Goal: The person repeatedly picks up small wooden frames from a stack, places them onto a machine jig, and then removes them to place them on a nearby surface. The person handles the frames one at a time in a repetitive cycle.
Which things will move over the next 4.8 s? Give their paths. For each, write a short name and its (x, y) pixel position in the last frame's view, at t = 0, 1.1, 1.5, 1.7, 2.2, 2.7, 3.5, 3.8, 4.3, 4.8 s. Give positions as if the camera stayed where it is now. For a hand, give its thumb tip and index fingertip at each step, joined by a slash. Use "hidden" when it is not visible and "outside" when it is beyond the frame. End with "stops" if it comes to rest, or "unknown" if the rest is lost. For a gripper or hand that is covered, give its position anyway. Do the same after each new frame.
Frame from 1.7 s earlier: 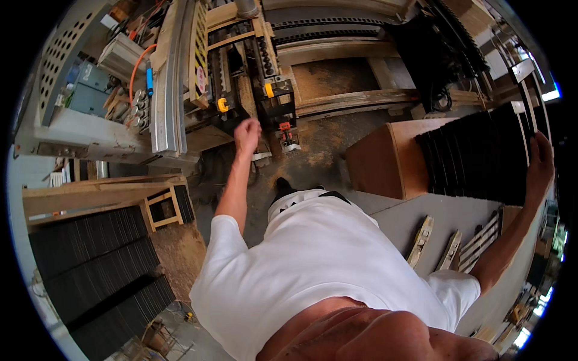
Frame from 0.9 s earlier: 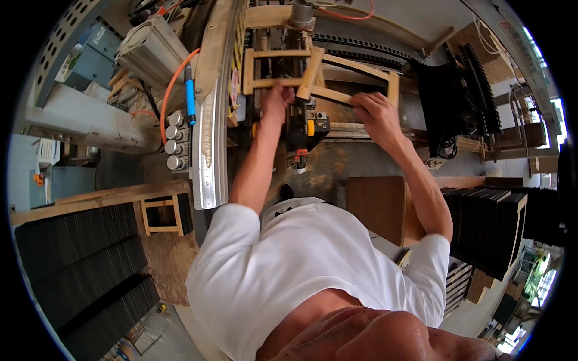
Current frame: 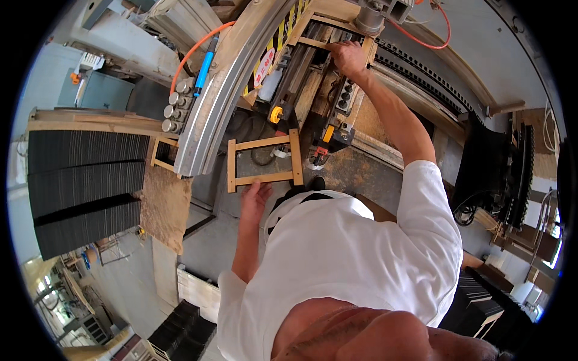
small wooden frame: (265, 161) (216, 189) (169, 177) (169, 160) (164, 151) stops
small wooden frame: (332, 36) (330, 32) (334, 44) (334, 44) (334, 44) (334, 44) (334, 44) (334, 44) (338, 40) (322, 66)
small wooden frame: (488, 323) (488, 323) (488, 323) (488, 323) (488, 323) (488, 323) (498, 313) (495, 302) (435, 214) (376, 90)
left hand: (256, 181)/(261, 180) (219, 194)/(222, 191) (168, 187)/(172, 185) (164, 167)/(169, 167) (183, 160)/(175, 156) (191, 159)/(183, 153) (288, 154)/(288, 147) (317, 82)/(319, 85) (333, 47)/(332, 55) (317, 81)/(321, 81)
right hand: (334, 52)/(328, 47) (336, 47)/(331, 39) (286, 92)/(284, 84) (278, 154)/(278, 148) (306, 188)/(308, 183) (332, 202)/(336, 194) (478, 341)/(485, 336) (447, 348)/(456, 347) (419, 251)/(426, 244) (367, 110)/(367, 102)

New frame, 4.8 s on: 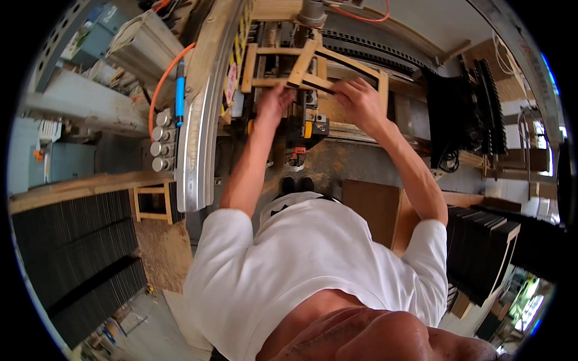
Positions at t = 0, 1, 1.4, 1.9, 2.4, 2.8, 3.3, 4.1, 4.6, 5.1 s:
small wooden frame: (282, 69) (247, 196) (246, 204) (228, 215) (165, 233) (154, 203) (146, 206) (152, 205) stops
small wooden frame: (340, 77) (280, 39) (280, 38) (281, 39) (272, 44) (292, 47) (292, 47) (292, 47) (292, 47) (282, 37)
small wooden frame: (502, 260) (502, 260) hidden hidden hidden hidden hidden (505, 256) (518, 252) (452, 170)
left hand: (279, 85)/(282, 84) (248, 215)/(249, 213) (248, 219)/(249, 217) (233, 230)/(232, 227) (168, 245)/(171, 242) (154, 211)/(156, 210) (173, 203)/(164, 202) (215, 192)/(208, 186) (279, 118)/(278, 114) (274, 45)/(277, 47)
right hand: (339, 97)/(337, 90) (277, 52)/(272, 48) (277, 53)/(274, 47) (278, 51)/(275, 46) (272, 60)/(274, 53) (285, 177)/(284, 172) (309, 193)/(309, 187) (499, 263)/(504, 260) (499, 272)/(508, 266) (427, 192)/(432, 182)

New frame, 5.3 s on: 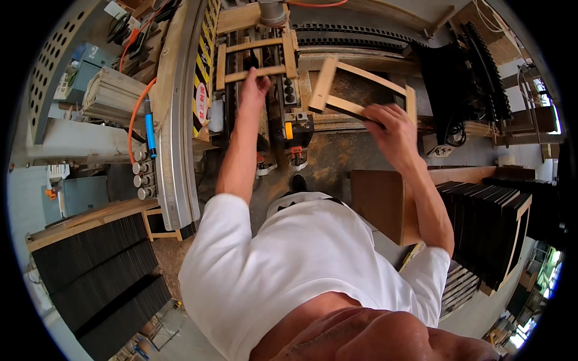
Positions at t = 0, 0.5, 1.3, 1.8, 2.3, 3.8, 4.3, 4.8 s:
small wooden frame: (256, 60) (269, 158) (256, 191) (258, 200) (261, 202) (212, 256) (162, 230) (158, 224)
small wooden frame: (363, 95) (259, 58) (247, 47) (248, 47) (246, 47) (251, 41) (254, 52) (254, 52)
left hand: (253, 70)/(258, 71) (259, 181)/(266, 178) (252, 211)/(258, 209) (257, 215)/(262, 216) (262, 214)/(266, 214) (222, 262)/(223, 260) (166, 238)/(168, 237) (166, 227)/(163, 229)
right hand: (370, 124)/(369, 114) (262, 78)/(255, 71) (249, 62)/(241, 56) (253, 59)/(242, 55) (252, 59)/(247, 53) (257, 52)/(259, 43) (255, 143)/(254, 138) (300, 183)/(302, 178)

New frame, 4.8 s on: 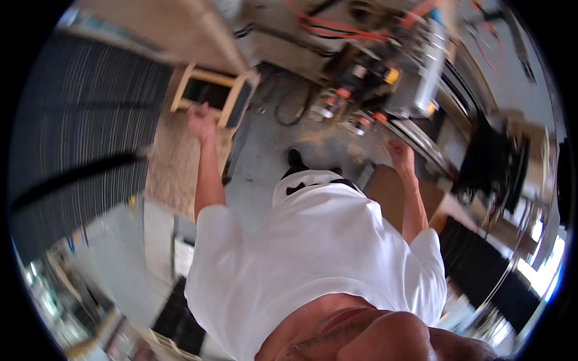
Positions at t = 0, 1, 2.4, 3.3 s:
small wooden frame: (445, 39) (445, 39) (436, 99) (378, 125)
small wooden frame: hidden (502, 271) (438, 43) (421, 23)
left hand: (205, 106)/(197, 106) (366, 128)/(366, 127) (392, 105)/(392, 106) (345, 140)/(344, 142)
right hand: (389, 145)/(390, 142) (493, 283)/(497, 281) (435, 59)/(434, 51) (417, 36)/(415, 25)

